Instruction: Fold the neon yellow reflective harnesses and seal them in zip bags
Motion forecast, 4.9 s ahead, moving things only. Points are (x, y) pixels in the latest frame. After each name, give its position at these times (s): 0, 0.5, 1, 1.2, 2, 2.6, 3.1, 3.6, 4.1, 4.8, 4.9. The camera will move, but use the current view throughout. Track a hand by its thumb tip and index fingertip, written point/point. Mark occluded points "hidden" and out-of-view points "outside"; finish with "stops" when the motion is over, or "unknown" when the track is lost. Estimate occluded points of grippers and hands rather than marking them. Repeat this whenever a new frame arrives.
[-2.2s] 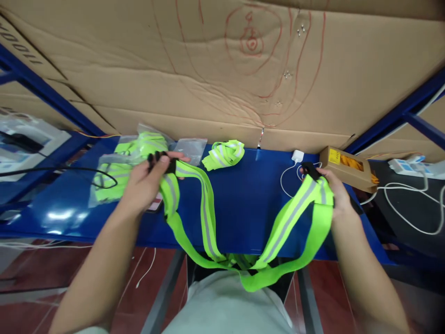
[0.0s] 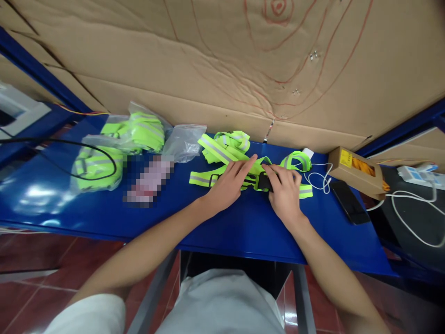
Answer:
neon yellow reflective harness: (254, 176) (254, 175) (255, 177) (256, 181) (296, 207) (257, 215) (251, 222) (250, 217) (245, 221) (258, 227) (262, 234)
left hand: (235, 183)/(260, 157) (238, 184)/(264, 161) (250, 189)/(260, 155) (252, 209)/(262, 167) unknown
right hand: (277, 185)/(262, 167) (267, 188)/(253, 171) (268, 189)/(260, 164) (265, 187)/(271, 165) (382, 216)/(326, 213) (281, 165)/(267, 165) (259, 182)/(267, 151) (259, 159)/(265, 179) (261, 165)/(259, 166) (256, 192)/(254, 178) (261, 201)/(257, 194)

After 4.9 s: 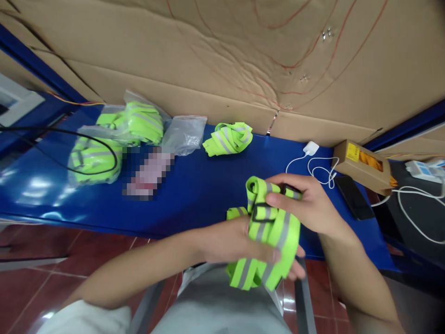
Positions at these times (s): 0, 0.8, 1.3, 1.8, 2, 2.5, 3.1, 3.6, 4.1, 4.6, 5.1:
neon yellow reflective harness: (266, 232) (264, 231) (263, 224) (251, 221) (250, 222) (257, 215) (260, 212) (252, 218) (256, 214) (266, 206) (266, 202)
left hand: (289, 258)/(304, 252) (283, 235)/(303, 236) (281, 236)/(289, 243) (274, 217)/(271, 220) (275, 213)/(274, 217) (273, 215)/(277, 207) (274, 230)/(270, 223) (271, 223)/(271, 213) (275, 215)/(274, 214) (276, 226)/(274, 223) (274, 220)/(274, 215)
right hand: (265, 198)/(261, 190) (265, 196)/(256, 179) (281, 175)/(271, 185) (265, 179)/(260, 188) (268, 179)/(265, 182) (261, 183)/(264, 176) (270, 175)/(264, 178) (254, 204)/(254, 178) (258, 188)/(260, 177) (271, 177)/(266, 183) (270, 177)/(269, 175)

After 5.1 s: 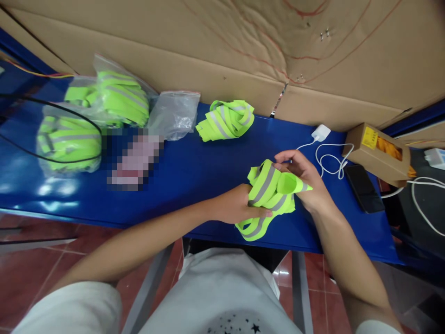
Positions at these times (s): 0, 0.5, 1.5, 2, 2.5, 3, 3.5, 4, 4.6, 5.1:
neon yellow reflective harness: (268, 195) (261, 192) (271, 179) (269, 192) (263, 195) (263, 185) (261, 171) (263, 181) (269, 186) (279, 174)
left hand: (276, 215)/(276, 208) (273, 212)/(274, 200) (279, 212)/(268, 140) (260, 198)/(285, 196) (263, 214)/(281, 219) (263, 184)/(274, 161) (268, 190)/(266, 142) (267, 187)/(267, 144) (263, 190)/(269, 152) (203, 100)/(176, 70)
right hand: (274, 166)/(272, 163) (257, 204)/(256, 159) (274, 162)/(268, 167) (269, 169)/(259, 173) (257, 176)/(247, 181) (261, 173)/(256, 161) (262, 172)/(266, 153) (255, 170)/(264, 166) (254, 179)/(264, 166) (274, 164)/(285, 160)

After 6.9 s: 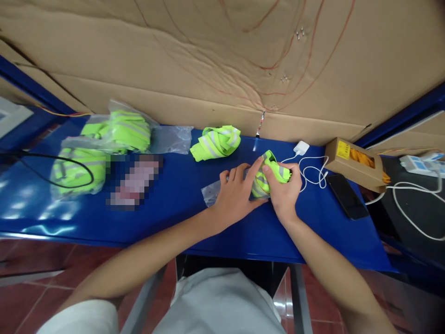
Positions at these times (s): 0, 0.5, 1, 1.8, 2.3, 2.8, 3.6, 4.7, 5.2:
neon yellow reflective harness: (268, 174) (259, 177) (255, 187) (213, 199) (220, 199) (221, 195) (226, 198) (230, 214) (232, 222)
clear plastic zip bag: (233, 189) (227, 188) (228, 192) (217, 198) (221, 191) (219, 185) (223, 189) (226, 208) (229, 216)
left hand: (267, 198)/(260, 158) (263, 197)/(252, 154) (264, 205)/(257, 159) (261, 212)/(284, 176) (238, 175)/(247, 176) (231, 163)/(237, 173) (225, 157)/(238, 164) (239, 174)/(248, 178) (243, 181)/(255, 184)
right hand: (265, 165)/(278, 168) (257, 171)/(269, 172) (250, 177)/(255, 178) (240, 229)/(228, 201) (247, 196)/(253, 196) (252, 179)/(254, 173) (254, 177)/(259, 183) (247, 188)/(253, 194) (246, 191)/(254, 199)

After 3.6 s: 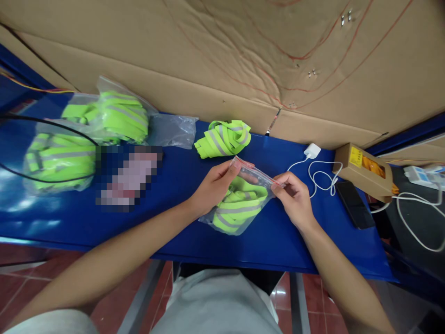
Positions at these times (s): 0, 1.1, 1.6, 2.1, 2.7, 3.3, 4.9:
neon yellow reflective harness: (238, 205) (242, 222) (243, 230) (243, 230) (241, 230) (241, 228) hidden
clear plastic zip bag: (238, 197) (240, 216) (242, 225) (242, 224) (241, 224) (241, 223) hidden
left hand: (242, 160)/(253, 167) (255, 179)/(262, 182) (258, 187)/(268, 189) (258, 187)/(257, 195) (257, 189)/(257, 194) (258, 190)/(255, 192) unknown
right hand: (271, 183)/(274, 189) (262, 194)/(266, 200) (260, 198)/(267, 206) (259, 199)/(266, 206) (258, 197)/(261, 199) (260, 193)/(260, 195) (268, 180)/(265, 187)

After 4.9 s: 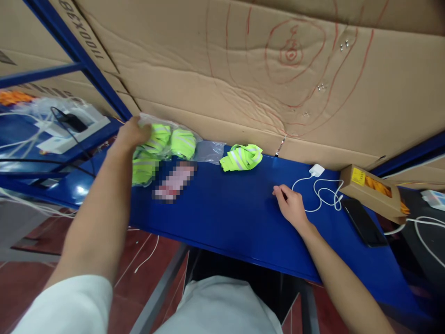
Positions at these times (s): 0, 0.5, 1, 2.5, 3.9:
neon yellow reflective harness: (241, 157) (248, 156) (256, 184) (278, 179) (275, 189)
right hand: (274, 188)/(273, 196) (272, 191)/(271, 198) (259, 207)/(273, 176) (319, 170)/(294, 177) (279, 199)/(272, 195)

